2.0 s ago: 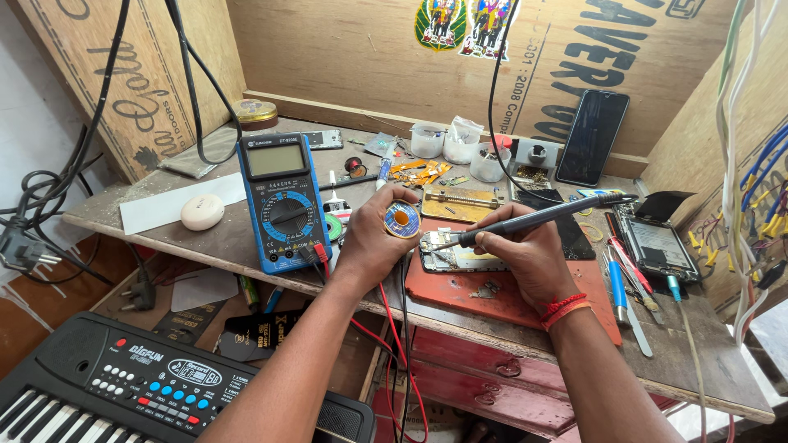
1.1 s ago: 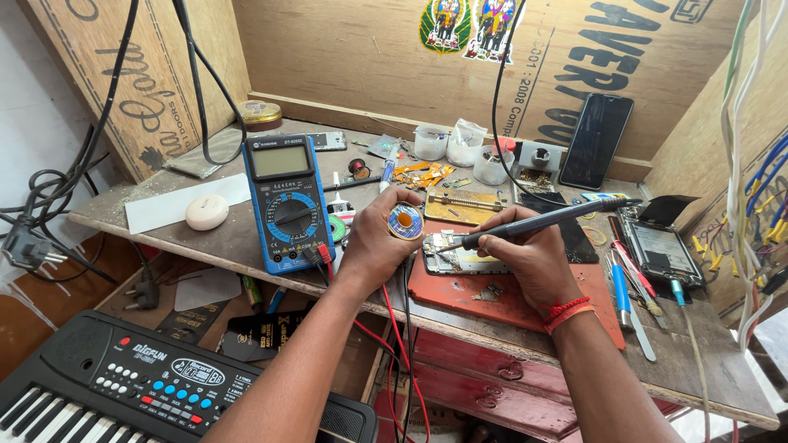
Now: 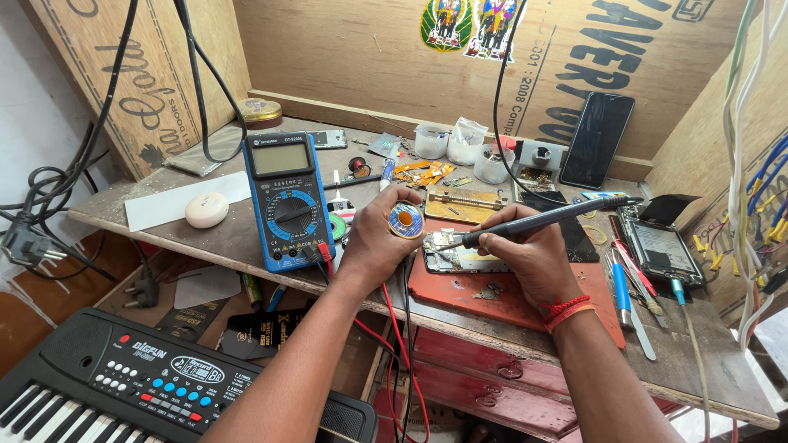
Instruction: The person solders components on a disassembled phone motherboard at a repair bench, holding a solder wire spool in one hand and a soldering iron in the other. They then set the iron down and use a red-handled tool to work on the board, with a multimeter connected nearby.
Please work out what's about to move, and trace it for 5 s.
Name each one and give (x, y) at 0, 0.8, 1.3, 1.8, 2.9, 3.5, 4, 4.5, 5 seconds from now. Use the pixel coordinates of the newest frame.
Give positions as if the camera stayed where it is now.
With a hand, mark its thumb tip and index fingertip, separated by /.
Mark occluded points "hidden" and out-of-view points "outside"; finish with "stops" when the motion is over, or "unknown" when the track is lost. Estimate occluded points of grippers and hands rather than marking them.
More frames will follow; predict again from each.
right hand: (484, 239)/(487, 229) (485, 241)/(486, 230) (485, 238)/(488, 228) (485, 240)/(488, 228) (484, 241)/(486, 229) (485, 240)/(486, 228) (494, 228)/(495, 220) (498, 222)/(498, 218) (498, 221)/(498, 217)

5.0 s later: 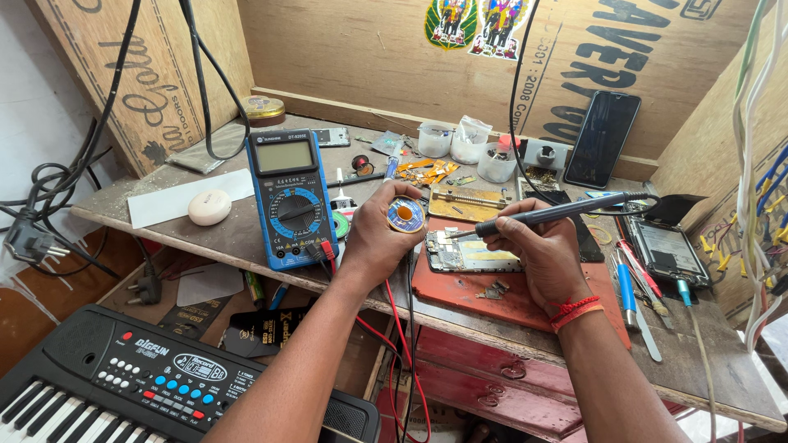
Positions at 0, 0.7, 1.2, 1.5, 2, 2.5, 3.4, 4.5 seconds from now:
right hand: (501, 220)/(502, 216) (504, 217)/(502, 215) (512, 208)/(509, 218) (513, 208)/(509, 219) (511, 210)/(508, 219) (510, 218)/(506, 217) (504, 228)/(500, 222) (504, 232)/(503, 222)

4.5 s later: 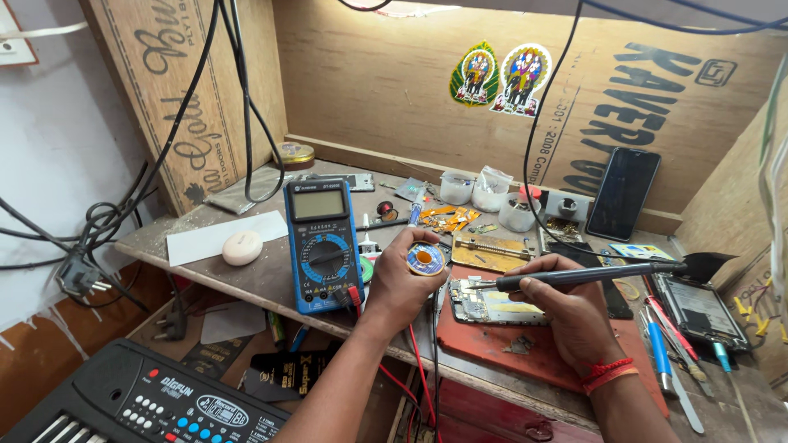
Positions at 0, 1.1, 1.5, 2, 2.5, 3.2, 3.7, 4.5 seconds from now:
right hand: (525, 281)/(524, 271) (528, 280)/(527, 268) (527, 280)/(527, 269) (527, 281)/(528, 269) (527, 280)/(528, 269) (535, 277)/(532, 269) (546, 266)/(547, 271) (538, 270)/(536, 271)

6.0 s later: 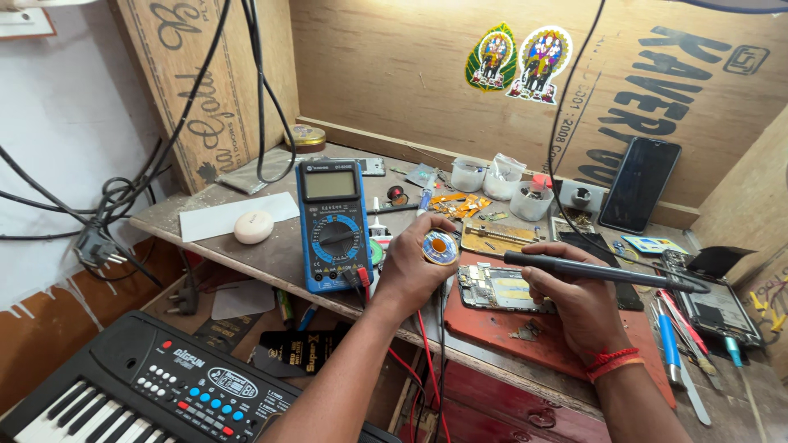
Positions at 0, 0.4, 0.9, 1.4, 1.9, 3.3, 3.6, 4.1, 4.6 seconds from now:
right hand: (526, 271)/(523, 252) (530, 267)/(528, 265) (533, 268)/(531, 268) (522, 275)/(520, 272) (521, 274)/(520, 271) (522, 276)/(521, 272) (521, 276)/(520, 272) (535, 267)/(532, 264) (534, 267)/(532, 263)

